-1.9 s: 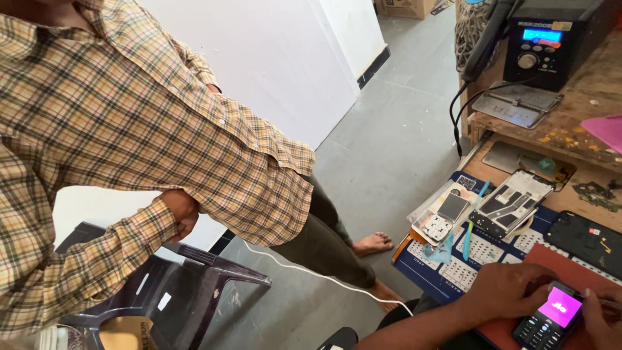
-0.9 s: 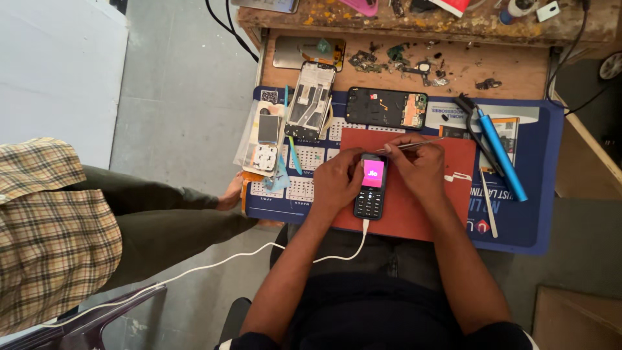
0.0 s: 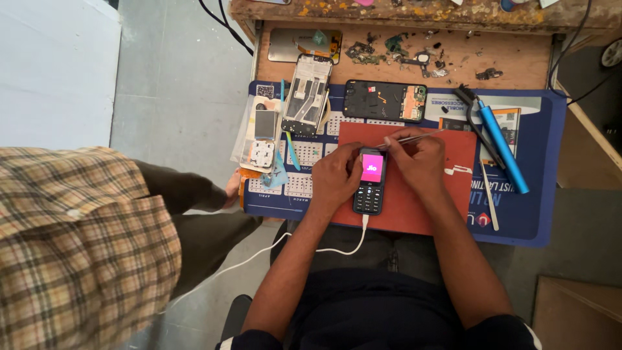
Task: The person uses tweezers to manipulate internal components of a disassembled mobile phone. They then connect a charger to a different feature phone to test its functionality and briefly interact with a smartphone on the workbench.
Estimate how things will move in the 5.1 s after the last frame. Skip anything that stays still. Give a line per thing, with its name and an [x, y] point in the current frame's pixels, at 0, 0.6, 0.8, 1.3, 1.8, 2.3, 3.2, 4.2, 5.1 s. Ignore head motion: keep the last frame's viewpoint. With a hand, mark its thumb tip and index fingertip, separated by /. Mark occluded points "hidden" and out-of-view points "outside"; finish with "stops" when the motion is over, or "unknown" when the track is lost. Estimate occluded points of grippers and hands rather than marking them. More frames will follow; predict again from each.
white charging cable: [260, 252] [260, 252] [260, 252] [260, 252] [260, 252] [260, 252] [260, 252] [260, 252] [261, 234]
metal tweezers: [407, 139] [409, 140] [411, 139] [404, 144] [406, 145] [399, 148] [423, 134] [407, 144] hidden
left hand: [361, 156]/[360, 144] [360, 156]/[360, 144] [359, 156]/[359, 144] [359, 155]/[359, 144] [359, 156]/[359, 144] [365, 164]/[351, 128] [353, 166]/[357, 139] [357, 180]/[348, 154] [362, 221]/[355, 211]
right hand: [387, 139]/[390, 140] [385, 141]/[387, 140] [386, 139]/[389, 139] [382, 142]/[384, 139] [380, 144]/[382, 141] [373, 149]/[377, 142] [405, 134]/[407, 129] [410, 158]/[413, 143] [383, 154]/[384, 136]

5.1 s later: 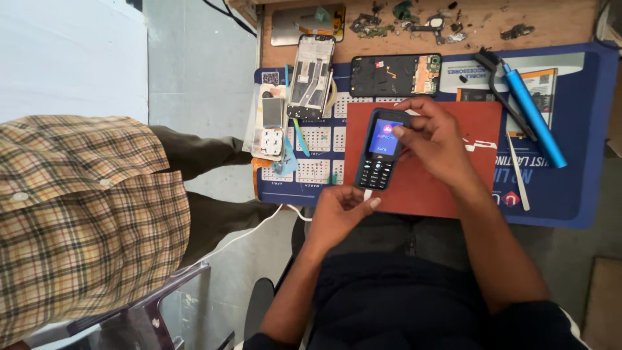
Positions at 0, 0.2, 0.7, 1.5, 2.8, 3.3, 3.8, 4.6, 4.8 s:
black keypad feature phone: [381, 150] [386, 148] [390, 149] [374, 150] [324, 159] [209, 161] hidden hidden hidden
white charging cable: [267, 219] [273, 225] [274, 222] [281, 214] [216, 208] [160, 296] hidden hidden hidden
metal tweezers: hidden hidden hidden [428, 118] [428, 118] [428, 118] [428, 118] [435, 147] [431, 145]
left hand: [377, 202]/[370, 192] [374, 197]/[377, 199] [376, 199]/[377, 202] [382, 189]/[374, 161] [344, 200]/[327, 170] [238, 204]/[204, 171] unknown
right hand: [395, 131]/[396, 112] [400, 128]/[401, 106] [407, 128]/[408, 105] outside [418, 167]/[404, 144] unknown

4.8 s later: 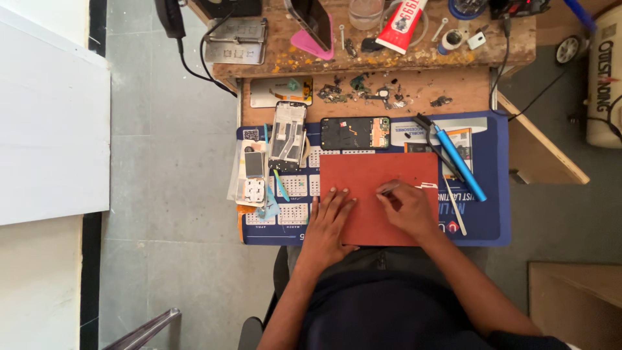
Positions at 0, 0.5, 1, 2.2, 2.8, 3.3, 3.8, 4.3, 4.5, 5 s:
metal tweezers: [390, 191] [390, 177] [397, 176] stops
black touchscreen smartphone: [310, 20] [310, 20] [310, 20] [302, 6] stops
pink phone stand: [311, 45] [311, 45] [311, 45] [316, 49] [322, 43] stops
left hand: [355, 250]/[354, 199] [358, 250]/[356, 200] [320, 105]/[305, 87] [308, 48]/[297, 32] [306, 46]/outside [317, 45]/[296, 9] [312, 20]/[300, 21] [321, 45]/[300, 20] [320, 36]/[299, 24] [322, 44]/[299, 22]
right hand: [380, 195]/[380, 190] [385, 186]/[383, 181] [392, 178]/[389, 172] stops

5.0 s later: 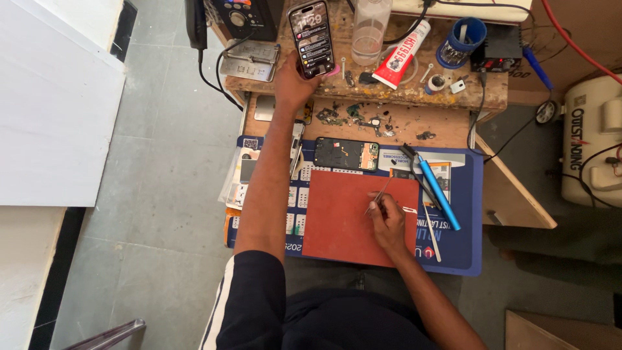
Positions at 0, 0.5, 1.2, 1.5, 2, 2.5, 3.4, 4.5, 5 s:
black touchscreen smartphone: [312, 39] [313, 39] [311, 40] [312, 41] [314, 41] [313, 37] [317, 22] stops
pink phone stand: [329, 72] [329, 72] [329, 72] [329, 72] [329, 72] [329, 70] [328, 53] stops
left hand: [324, 76]/[307, 55] [324, 64]/[310, 56] [318, 61]/[309, 59] [307, 52]/[307, 57] [321, 79]/[310, 51] [317, 77]/[307, 54] [321, 56]/[301, 27] stops

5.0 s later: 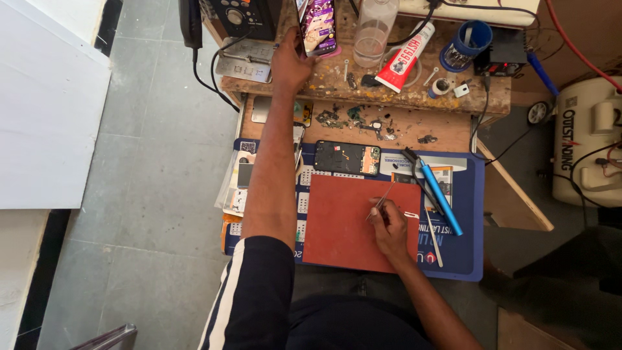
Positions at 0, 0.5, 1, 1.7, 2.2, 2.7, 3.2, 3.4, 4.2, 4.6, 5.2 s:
left hand: [319, 56]/[303, 30] [314, 55]/[297, 20] [315, 55]/[299, 28] [316, 57]/[302, 33] [308, 37]/[301, 34] [296, 30]/[301, 34] [297, 30]/[301, 35] [298, 31]/[301, 35] [300, 29]/[302, 32] [312, 37]/[302, 40] [315, 55]/[306, 36]

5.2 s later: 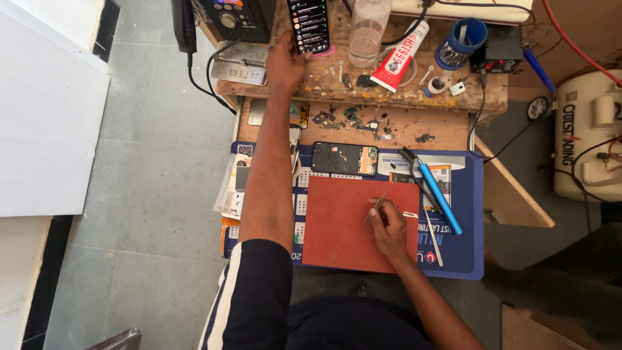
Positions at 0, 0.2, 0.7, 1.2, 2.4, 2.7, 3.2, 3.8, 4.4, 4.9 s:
left hand: [311, 55]/[301, 35] [307, 53]/[300, 36] [311, 55]/[299, 31] [313, 53]/[299, 32] [319, 40]/[299, 36] [320, 40]/[300, 36] [324, 53]/[304, 37] [316, 44]/[306, 39] [307, 31]/[302, 41] [318, 38]/[305, 39]

